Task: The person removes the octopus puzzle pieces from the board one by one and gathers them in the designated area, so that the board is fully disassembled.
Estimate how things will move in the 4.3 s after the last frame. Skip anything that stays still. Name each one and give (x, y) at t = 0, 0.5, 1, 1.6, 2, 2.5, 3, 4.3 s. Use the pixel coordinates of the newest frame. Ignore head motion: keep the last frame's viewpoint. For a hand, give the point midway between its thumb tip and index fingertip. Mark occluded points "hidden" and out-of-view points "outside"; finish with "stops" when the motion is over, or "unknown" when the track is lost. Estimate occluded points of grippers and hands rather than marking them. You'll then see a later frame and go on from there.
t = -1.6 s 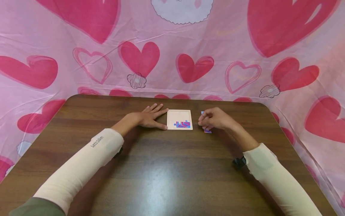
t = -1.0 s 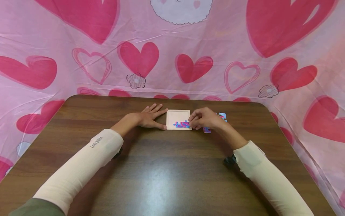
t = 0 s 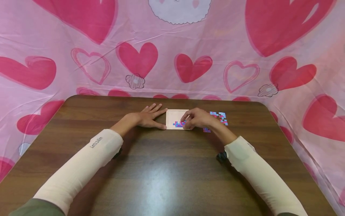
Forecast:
blue and purple puzzle edge piece: (178, 124) (178, 124) (179, 123) (178, 124) (179, 123) (180, 121) (190, 120) (215, 127)
right hand: (183, 125) (182, 122) (182, 123) (182, 122) (184, 122) (186, 121) (196, 120) (220, 125)

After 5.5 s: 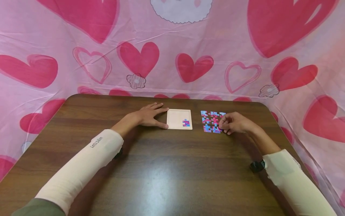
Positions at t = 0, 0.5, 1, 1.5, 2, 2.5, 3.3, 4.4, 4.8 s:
pink and blue puzzle corner piece: (186, 124) (186, 124) (186, 124) (186, 124) (186, 124) (186, 124) (187, 123) (213, 122) (225, 128)
right hand: (222, 127) (221, 124) (213, 120) (197, 122) (188, 124) (186, 124) (188, 121) (215, 120) (227, 125)

